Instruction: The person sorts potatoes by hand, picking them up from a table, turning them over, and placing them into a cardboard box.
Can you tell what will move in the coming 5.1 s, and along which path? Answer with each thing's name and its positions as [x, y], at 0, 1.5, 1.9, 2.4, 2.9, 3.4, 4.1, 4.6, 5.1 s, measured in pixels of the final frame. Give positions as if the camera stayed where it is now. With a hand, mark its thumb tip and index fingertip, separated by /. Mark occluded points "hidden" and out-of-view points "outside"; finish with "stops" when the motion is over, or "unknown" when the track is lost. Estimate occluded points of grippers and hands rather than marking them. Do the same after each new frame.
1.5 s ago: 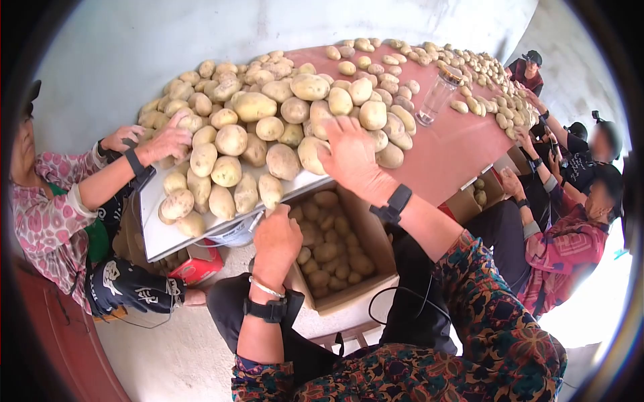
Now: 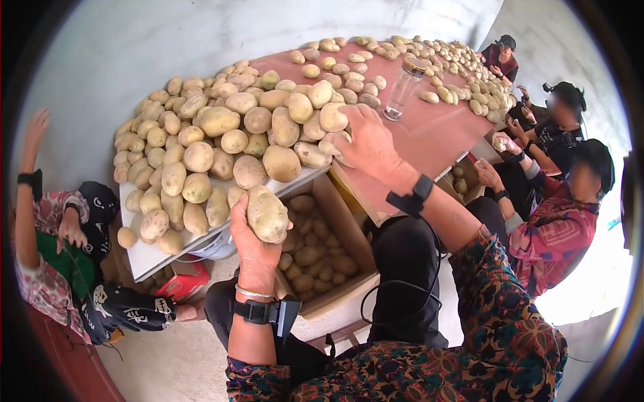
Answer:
large rough pale potato: [267, 214] [262, 203] [271, 219] [321, 274] hidden hidden hidden hidden hidden
smooth oval yellow potato: [334, 117] [336, 106] [334, 173] [359, 166] [368, 165] [349, 173] [288, 259] [287, 224] hidden
left hand: [241, 195]/[261, 190] [229, 194]/[246, 184] [248, 200]/[263, 198] [331, 263]/[325, 267] [320, 247]/[310, 246] [317, 196]/[319, 207] [275, 238]/[286, 244] [276, 225]/[282, 226] [253, 203]/[259, 201]
right hand: [332, 137]/[340, 116] [346, 91]/[329, 89] [338, 150]/[325, 153] [371, 143]/[361, 144] [382, 142]/[369, 144] [360, 149]/[348, 152] [382, 127]/[361, 131] [367, 131]/[353, 132] [304, 167]/[309, 152]

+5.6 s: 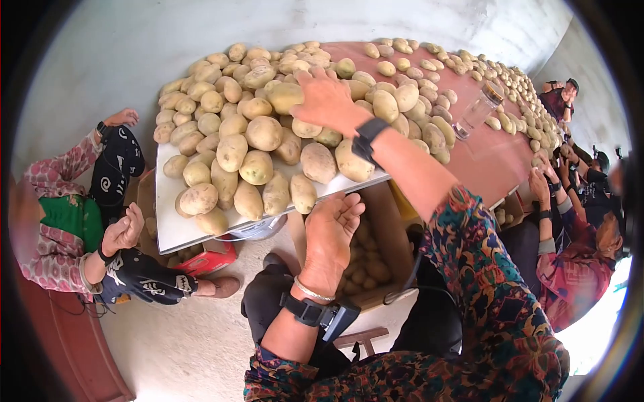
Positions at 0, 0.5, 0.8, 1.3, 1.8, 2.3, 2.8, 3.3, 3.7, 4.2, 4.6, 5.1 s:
large long yellow potato: [286, 97] [282, 96] [282, 95] [289, 72] [347, 189] [375, 208] [396, 200] [392, 197] stops
oblong beige potato: hidden hidden hidden hidden hidden hidden [377, 210] [383, 220] [386, 220] [382, 222] stops
left hand: [335, 197]/[344, 194] [336, 192]/[343, 187] [333, 192]/[340, 186] [326, 185]/[334, 179] [309, 178]/[329, 164] [372, 188]/[380, 186] [367, 181]/[381, 188] [385, 195]/[381, 196] [387, 192]/[391, 203] [381, 192]/[387, 204] [378, 194]/[387, 204] [389, 201]/[385, 204]
right hand: [300, 105]/[303, 82] [284, 116]/[300, 95] [287, 115]/[302, 92] [287, 96]/[303, 71] [373, 233]/[352, 159] [431, 233]/[390, 198] [444, 210]/[413, 183] [439, 195]/[406, 179] [445, 189]/[414, 180] stops

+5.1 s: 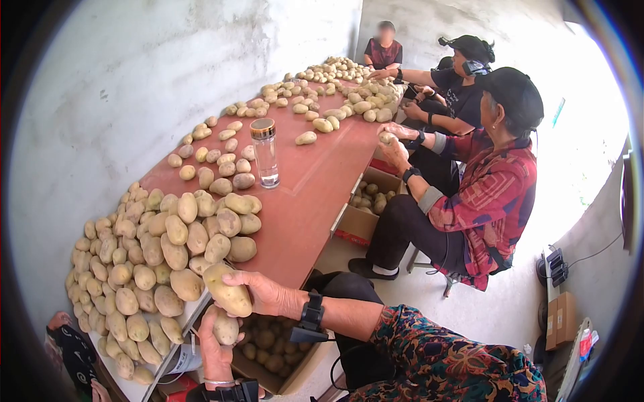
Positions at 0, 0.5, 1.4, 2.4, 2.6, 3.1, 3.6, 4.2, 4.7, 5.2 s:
large long yellow potato: [227, 289] [227, 284] [241, 248] [201, 304] [199, 329] [208, 330] [221, 328] [217, 327] [221, 337] [272, 349]
oblong beige potato: [225, 326] [232, 329] [252, 343] hidden hidden hidden hidden hidden hidden hidden
plump speckled beige potato: [127, 300] [127, 300] [127, 300] [127, 300] [127, 300] [127, 300] [123, 302] [148, 282] [215, 270] [220, 282]
left hand: [210, 309]/[221, 306] [215, 310]/[228, 309] [252, 333]/[246, 335] [197, 322]/[183, 306] [162, 335]/[178, 320] [168, 338]/[182, 328] [179, 334]/[195, 325] [180, 329]/[192, 320] [216, 336]/[215, 330] [272, 357]/[261, 345]
right hand: [226, 276]/[212, 281] [229, 259]/[209, 264] [244, 229]/[225, 230] [193, 312]/[188, 287] [191, 328]/[186, 316] [173, 307]/[171, 295] [132, 309]/[113, 299] [137, 260]/[131, 270] [209, 248]/[201, 252] [212, 256]/[204, 257]

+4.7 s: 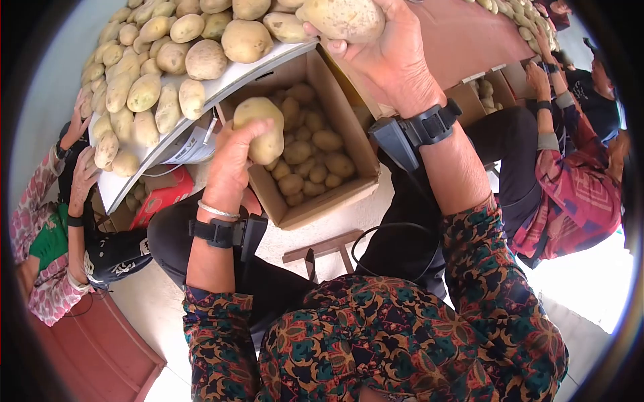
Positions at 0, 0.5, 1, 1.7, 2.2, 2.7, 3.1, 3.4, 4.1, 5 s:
large long yellow potato: [260, 129] [306, 167] [306, 169] [306, 169] [306, 169] [306, 169] [306, 169] [306, 169] [306, 169] hidden
plump speckled beige potato: [344, 17] [343, 33] [321, 25] [239, 103] [236, 99] [250, 106] [244, 108] [276, 119] hidden hidden
small golden potato: outside outside outside outside outside outside outside outside [277, 25] [229, 95]
left hand: [268, 119]/[263, 113] [311, 177]/[303, 157] [252, 101]/[259, 98] [224, 91]/[247, 89] [218, 88]/[241, 84] [237, 90]/[251, 87] [249, 90]/[248, 89] [288, 109]/[275, 108] [225, 68]/[263, 74] [204, 68]/[232, 73]
right hand: outside outside outside outside outside outside outside outside [255, 27]/[266, 20] outside

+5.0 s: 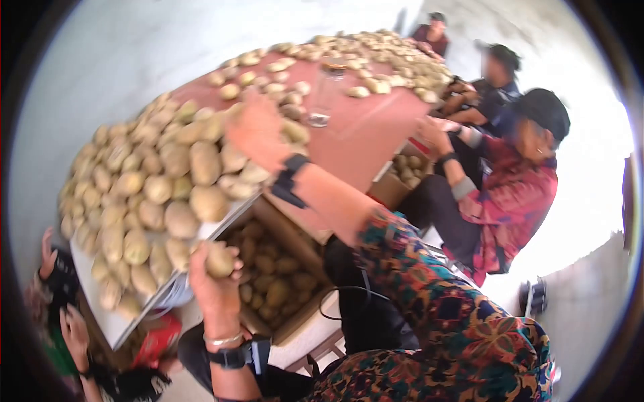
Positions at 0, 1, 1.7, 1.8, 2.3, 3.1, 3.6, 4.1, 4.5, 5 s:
small golden potato: [219, 259] hidden [228, 239] [242, 239] [263, 229] [262, 223] [255, 231] [266, 228] [263, 229] [259, 234]
pale oval potato: [235, 116] [218, 237] [241, 266] [245, 268] [262, 276] [262, 279] stops
left hand: [199, 243]/[218, 243] [197, 243]/[213, 228] [216, 237]/[233, 229] [220, 233]/[236, 227] [236, 227]/[266, 227] [239, 231]/[263, 232] [227, 234]/[261, 235] [235, 231]/[262, 232] [239, 236]/[259, 235] [230, 234]/[261, 236]
right hand: [234, 119]/[252, 95] [222, 260]/[210, 226] [246, 234]/[243, 211] [249, 228]/[249, 209] [262, 221]/[243, 212] [254, 251]/[244, 200] [262, 263]/[239, 201] [269, 255]/[248, 204] [265, 256]/[246, 207] [265, 254]/[245, 214]

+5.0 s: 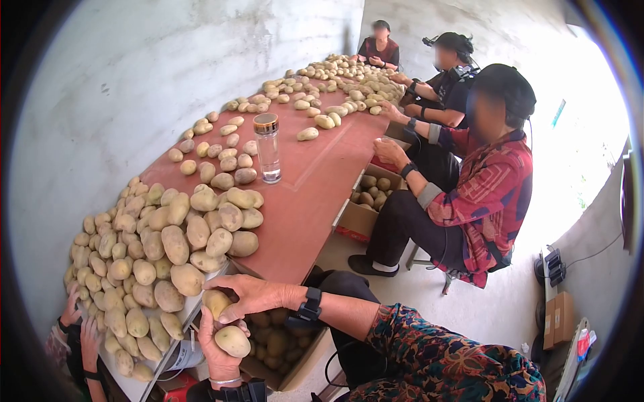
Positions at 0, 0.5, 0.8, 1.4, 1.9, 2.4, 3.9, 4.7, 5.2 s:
small golden potato: [217, 304] [216, 311] [246, 335] [247, 332] [234, 309] [231, 300] [240, 336] hidden hidden
pale oval potato: [232, 341] [236, 343] [262, 351] [273, 384] outside [236, 360] hidden hidden hidden
left hand: [198, 307]/[225, 303] [206, 312]/[218, 304] [246, 329]/[251, 329] [245, 372]/[263, 367] outside/[210, 393] [220, 358]/[217, 354] [243, 336]/[231, 330] [192, 298]/[194, 294] [194, 293]/[197, 288]
right hand: [225, 320]/[207, 288] [220, 317]/[209, 295] [220, 279]/[213, 272] [229, 329]/[232, 330] [218, 302]/[222, 308] [216, 295]/[219, 300] [243, 240]/[240, 237] [223, 240]/[219, 213] [226, 241]/[218, 219]

